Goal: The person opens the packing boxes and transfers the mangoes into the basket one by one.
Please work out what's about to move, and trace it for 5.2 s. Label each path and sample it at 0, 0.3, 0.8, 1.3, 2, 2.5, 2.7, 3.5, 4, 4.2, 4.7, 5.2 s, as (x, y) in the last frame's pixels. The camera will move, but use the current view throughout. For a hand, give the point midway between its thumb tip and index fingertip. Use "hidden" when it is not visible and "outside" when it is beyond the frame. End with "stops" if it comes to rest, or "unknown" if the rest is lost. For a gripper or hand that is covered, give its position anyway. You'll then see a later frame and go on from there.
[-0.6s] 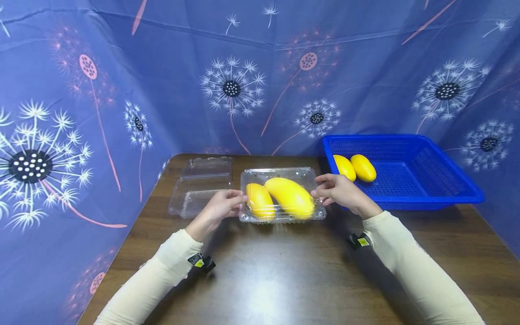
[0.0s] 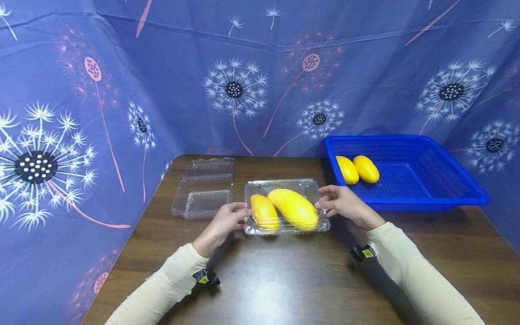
left hand: (253, 211) (254, 212) (252, 212) (252, 212) (252, 215) (251, 218) (250, 221) (251, 230) (253, 234) (256, 236) (271, 240) (289, 239)
right hand: (321, 199) (323, 201) (321, 203) (320, 204) (321, 205) (323, 209) (324, 210) (327, 220) (328, 228) (328, 229) (328, 231) (326, 235)

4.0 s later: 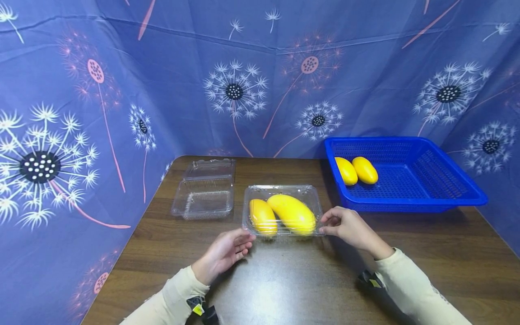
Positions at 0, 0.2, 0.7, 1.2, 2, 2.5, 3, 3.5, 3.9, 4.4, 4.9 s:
left hand: (253, 235) (256, 236) (271, 240) (288, 239) (301, 237) (302, 237) (308, 238) stops
right hand: (327, 228) (327, 229) (327, 231) (325, 235) (322, 236) (319, 237) (319, 235) (321, 237) (318, 236) stops

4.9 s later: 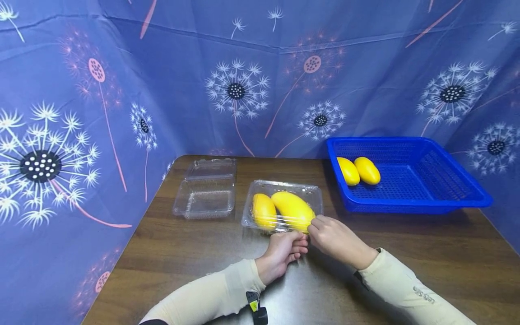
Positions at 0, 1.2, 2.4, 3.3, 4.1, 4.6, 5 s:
left hand: (312, 239) (318, 241) (302, 231) (294, 229) (281, 224) (275, 223) (274, 223)

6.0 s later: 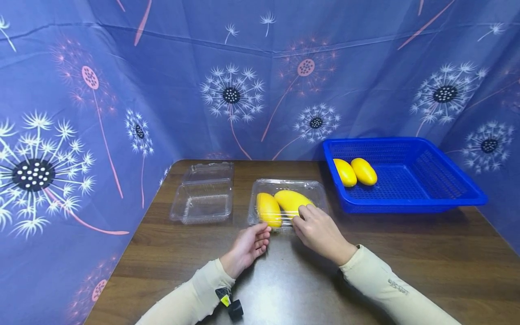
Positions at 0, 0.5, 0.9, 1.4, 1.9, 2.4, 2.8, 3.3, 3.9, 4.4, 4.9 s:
right hand: (303, 225) (291, 223) (284, 221) (279, 220) (275, 222) (281, 203) (285, 203) (294, 200) (300, 198) stops

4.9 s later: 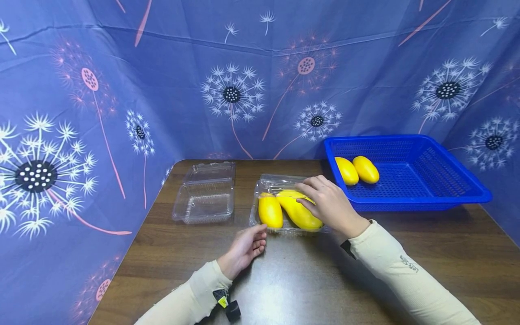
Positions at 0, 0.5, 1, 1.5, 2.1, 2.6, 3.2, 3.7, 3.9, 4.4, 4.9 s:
clear plastic clamshell box with two mangoes: (292, 204) (292, 204) (293, 204) (292, 204) (293, 204) (293, 203) (294, 201) (293, 199) (293, 198) (293, 193) (293, 191)
left hand: (271, 231) (263, 228) (261, 223) (261, 220) (261, 215) (262, 212) (263, 213) stops
right hand: (301, 195) (301, 196) (301, 194) (300, 193) (301, 191) (301, 187) (301, 174) (305, 166) (305, 162) (304, 152) (301, 144)

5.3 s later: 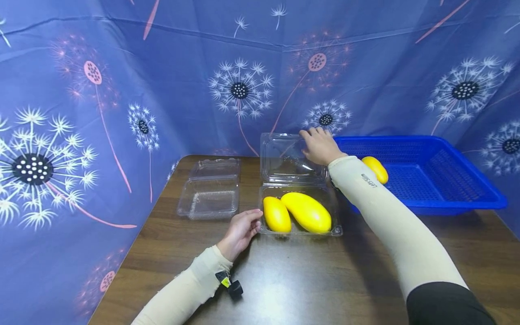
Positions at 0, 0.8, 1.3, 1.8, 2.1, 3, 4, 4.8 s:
right hand: (307, 141) (316, 145) (315, 147) (315, 151) (315, 155) (318, 161) (320, 166) (320, 174)

